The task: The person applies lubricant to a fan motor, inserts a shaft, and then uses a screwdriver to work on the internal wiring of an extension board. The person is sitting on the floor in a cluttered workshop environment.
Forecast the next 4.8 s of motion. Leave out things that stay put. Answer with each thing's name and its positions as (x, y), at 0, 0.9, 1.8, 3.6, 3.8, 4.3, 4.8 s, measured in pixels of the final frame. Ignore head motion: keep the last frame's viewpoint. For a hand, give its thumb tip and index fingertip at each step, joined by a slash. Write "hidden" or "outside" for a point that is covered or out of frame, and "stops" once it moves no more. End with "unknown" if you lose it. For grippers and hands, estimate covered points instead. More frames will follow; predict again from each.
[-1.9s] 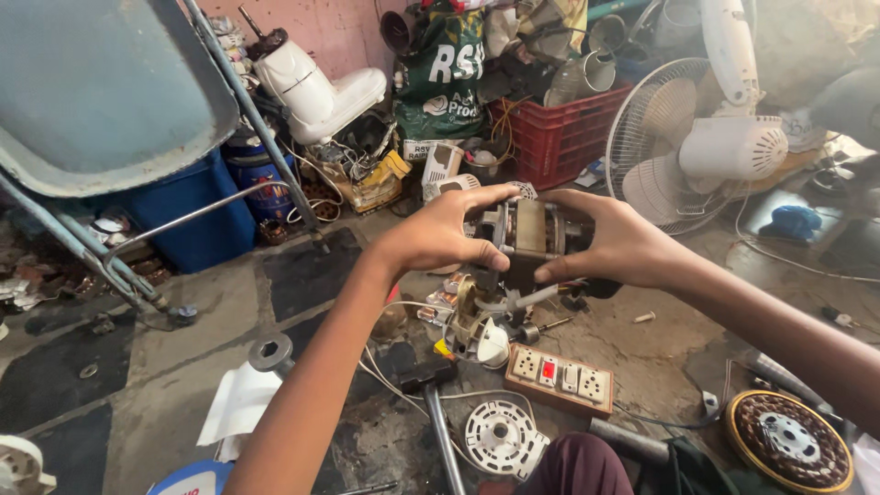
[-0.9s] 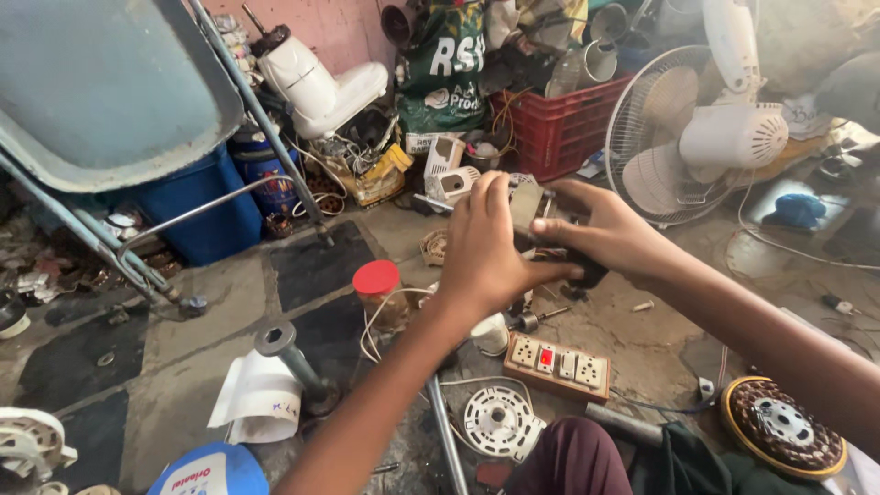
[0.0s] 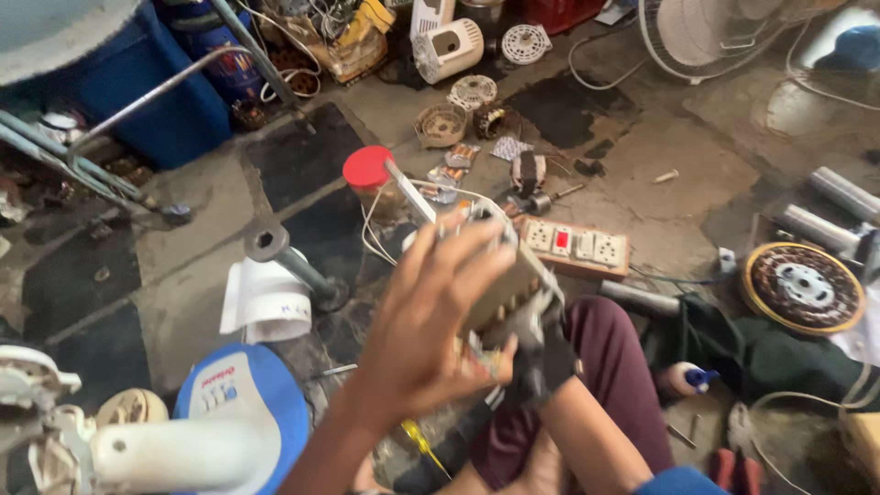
fan motor with white neck arm: (506, 309) (464, 207) (442, 193) stops
orange extension board with red-black cord: hidden hidden hidden (776, 175) (546, 304) (453, 389) (402, 384)
left hand: (516, 353)/(501, 253) (451, 229)/(427, 174) (430, 218)/(415, 180) (395, 399)/(387, 386) (400, 387)/(411, 366) (438, 446)/(439, 420) (398, 440)/(394, 423)
right hand: (512, 287)/(487, 261) (508, 134)/(520, 137) (560, 174)/(563, 167) (842, 212)/(819, 178) (609, 295)/(598, 259) (515, 344)/(521, 313) (517, 421)/(516, 415)

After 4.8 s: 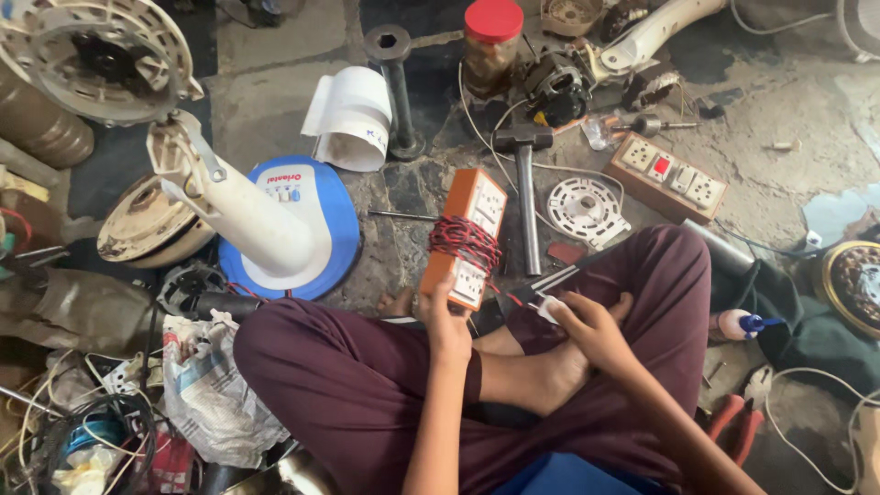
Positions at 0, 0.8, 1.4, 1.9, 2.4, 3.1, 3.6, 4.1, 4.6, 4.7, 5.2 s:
orange extension board with red-black cord: (466, 239) (484, 267) (459, 245) (478, 288) (463, 275) (475, 289) (449, 270) (447, 265) (464, 279) (480, 295) (458, 266)
left hand: (450, 282)/(445, 271) (428, 285)/(431, 279) (390, 262)/(407, 254) (381, 268)/(411, 257) (387, 259)/(403, 266) (373, 267)/(403, 256) (359, 261)/(381, 256) (356, 260)/(376, 256) (366, 267)/(391, 255) (376, 271)/(401, 257) (359, 262)/(386, 252)
right hand: (553, 308)/(549, 307) (761, 192)/(758, 182) (636, 287)/(637, 261) (492, 282)/(493, 257) (569, 214)/(546, 221) (508, 233)/(506, 166) (539, 221)/(523, 201) (684, 235)/(679, 241) (511, 256)/(509, 200) (469, 246)/(459, 223) (630, 176)/(628, 169)

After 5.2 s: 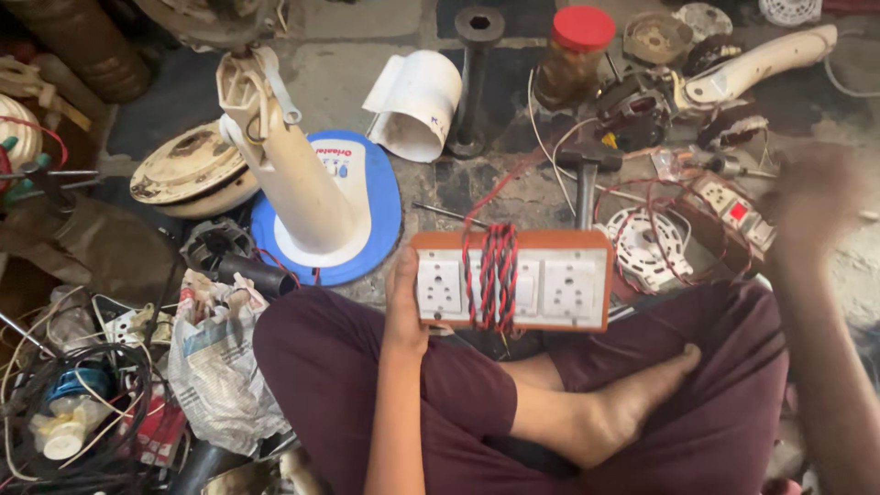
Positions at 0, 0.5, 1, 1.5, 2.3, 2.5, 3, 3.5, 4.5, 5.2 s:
orange extension board with red-black cord: (510, 281) (496, 274) (525, 323) (533, 332) (504, 282) (519, 300) (502, 275) (491, 266) (465, 266) (475, 203)
left hand: (404, 257)/(432, 251) (397, 259)/(419, 254) (431, 272)/(459, 260) (445, 273)/(465, 264) (402, 262)/(423, 251) (409, 265)/(434, 252) (407, 250)/(428, 250) (392, 252)/(414, 244) (367, 245)/(397, 248) (399, 184)/(422, 206)
right hand: (709, 217)/(707, 209) (678, 246)/(700, 201) (524, 236)/(501, 222) (553, 260)/(543, 250) (686, 255)/(696, 214) (560, 296)/(560, 239) (687, 327)/(669, 309) (731, 267)/(753, 240) (810, 422)/(793, 398) (592, 241)/(608, 226)

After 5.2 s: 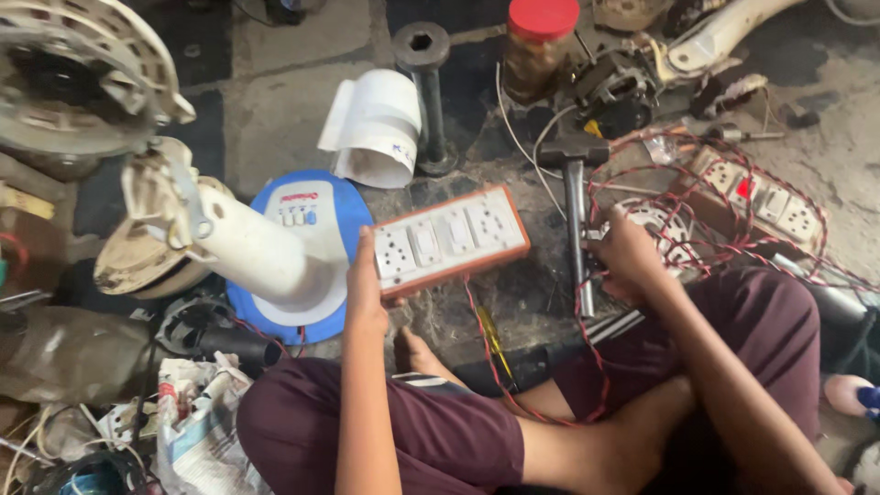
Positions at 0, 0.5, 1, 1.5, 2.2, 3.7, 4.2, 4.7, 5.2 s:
orange extension board with red-black cord: (445, 242) (480, 192) (476, 190) (480, 196) (480, 196) (480, 196) (480, 196) (490, 192) (484, 188)
yellow tester screwdriver: (492, 344) (492, 344) (492, 344) (492, 344) (492, 344) (493, 323) (474, 318) (479, 298) (479, 298)
white round slotted motor cover: (655, 234) (664, 201) stops
left hand: (365, 231)/(396, 244) (414, 187)/(435, 198) (468, 223)/(444, 211) (744, 224)/(748, 218) (810, 389)/(836, 387) (509, 324)/(486, 332) (474, 335)/(456, 325) (498, 240)/(472, 192) (523, 222)/(491, 170)
right hand: (587, 244)/(601, 225) outside outside outside (846, 188)/(848, 166) (772, 252)/(799, 249) (580, 359)/(572, 330) (579, 340)/(581, 320) (577, 329)/(580, 312)

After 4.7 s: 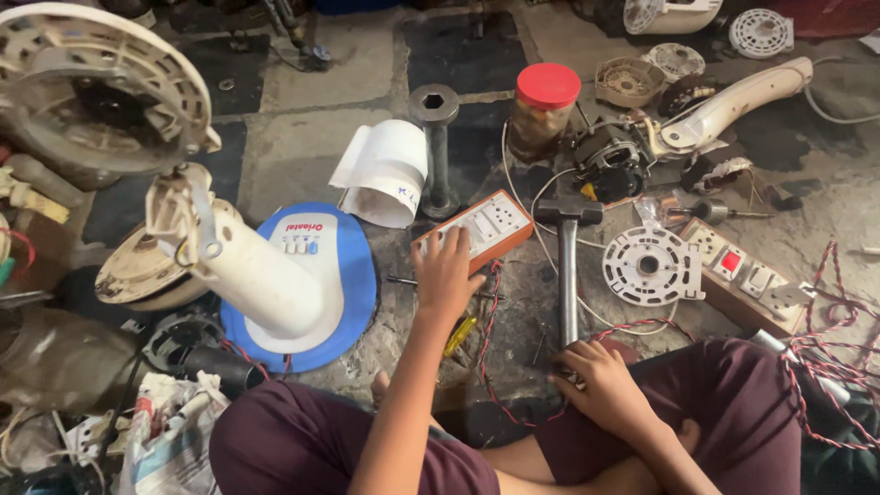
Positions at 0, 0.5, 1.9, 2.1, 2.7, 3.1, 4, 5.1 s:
orange extension board with red-black cord: (476, 232) (472, 228) (454, 240) stops
yellow tester screwdriver: (459, 337) (459, 337) (450, 221) (443, 222) (437, 227) stops
left hand: (481, 279)/(460, 230) (507, 264)/(480, 212) (383, 237)/(381, 230) (381, 234)/(379, 228) (511, 280)/(497, 268) (497, 262)/(466, 238) (536, 325)/(517, 328) (540, 325)/(520, 324)
right hand: (552, 383)/(555, 363) (551, 371)/(554, 355) (464, 212)/(468, 196) (457, 214)/(460, 197) (451, 218)/(452, 201) (448, 222)/(446, 205) (459, 215)/(452, 198) (455, 215)/(458, 199)

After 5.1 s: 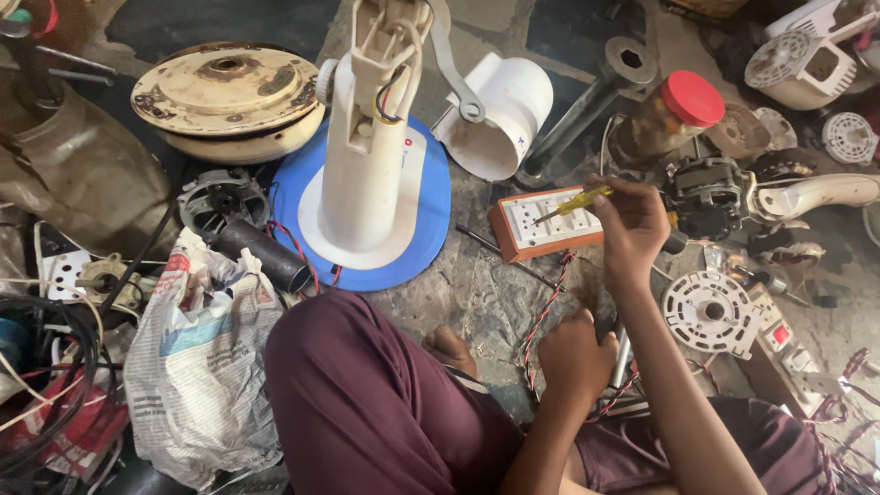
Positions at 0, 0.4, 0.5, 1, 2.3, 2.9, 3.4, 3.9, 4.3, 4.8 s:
yellow tester screwdriver: (573, 203) (560, 210) (558, 207) (560, 207) (658, 194) (650, 193) (643, 192) stops
left hand: (611, 337)/(586, 328) (611, 337)/(587, 327) (611, 337)/(587, 326) (609, 338)/(588, 327) (614, 333)/(591, 321) (606, 292)/(589, 242) (593, 305)/(594, 298) (526, 336)/(525, 332) (540, 330)/(533, 319) (536, 327)/(532, 316)
right hand: (597, 199)/(608, 184) (582, 207)/(588, 194) (592, 207)/(588, 195) (596, 205)/(589, 195) (685, 193)/(698, 181) (674, 193)/(687, 181) (687, 200)/(679, 181) (667, 193)/(683, 181) (671, 195)/(689, 182) (662, 200)/(675, 183)

